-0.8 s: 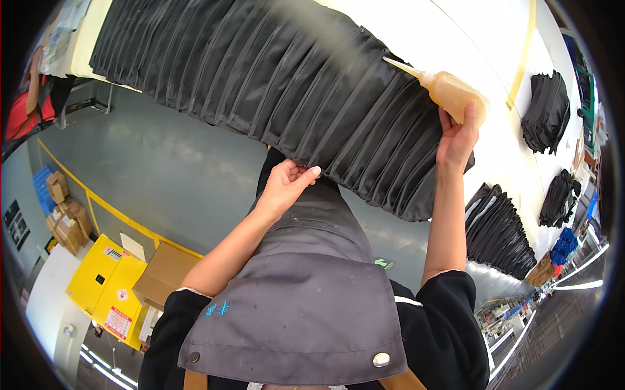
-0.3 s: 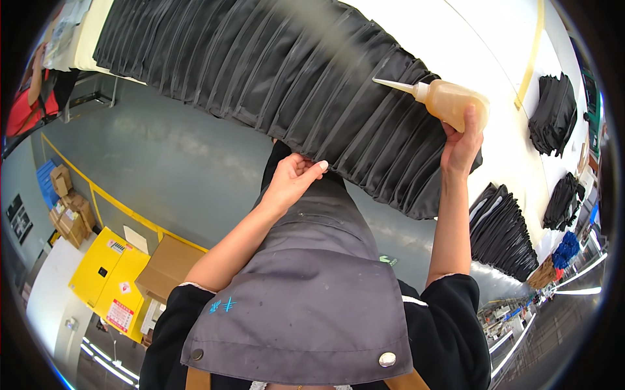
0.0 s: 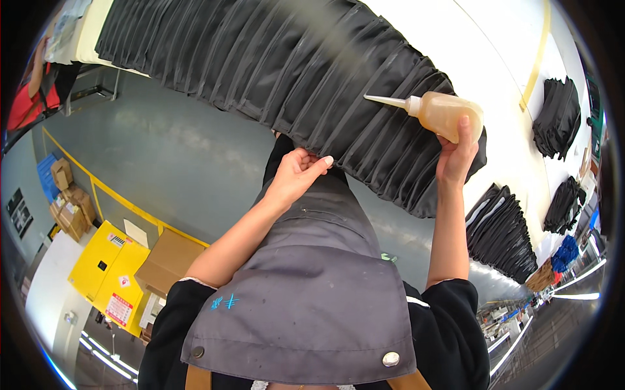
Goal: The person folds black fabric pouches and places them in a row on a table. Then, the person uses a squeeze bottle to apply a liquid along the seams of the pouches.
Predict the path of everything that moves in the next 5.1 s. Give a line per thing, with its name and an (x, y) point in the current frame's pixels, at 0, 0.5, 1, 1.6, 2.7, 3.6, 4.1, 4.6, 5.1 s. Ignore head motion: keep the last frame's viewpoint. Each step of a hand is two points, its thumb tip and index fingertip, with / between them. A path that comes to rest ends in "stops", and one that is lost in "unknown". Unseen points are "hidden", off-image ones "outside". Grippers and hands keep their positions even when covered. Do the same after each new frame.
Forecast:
translucent squeeze bottle with long nozzle: (446, 115) (413, 145) (482, 124) (479, 110) (433, 150) (450, 143) (473, 148) (484, 124) (473, 124)
left hand: (330, 157)/(324, 159) (332, 157)/(325, 160) (349, 176)/(342, 172) (346, 169)/(340, 171) (347, 170)/(342, 167) (360, 178)/(353, 176) stops
right hand: (466, 116)/(458, 105) (432, 144)/(427, 131) (505, 137)/(493, 122) (498, 117)/(490, 107) (450, 153)/(442, 140) (466, 152)/(460, 137) (494, 158)/(477, 138) (500, 135)/(493, 122) (488, 129)/(482, 117)

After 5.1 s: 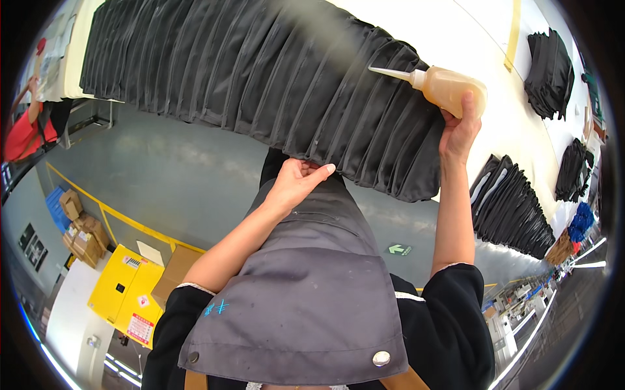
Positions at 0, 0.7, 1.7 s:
translucent squeeze bottle with long nozzle: (451, 91) (424, 127) (473, 97)
left hand: (334, 166)/(329, 168) (334, 167)/(328, 167) (347, 177)/(339, 178)
right hand: (468, 92)/(462, 82) (439, 125)/(433, 114) (493, 105)/(485, 93)

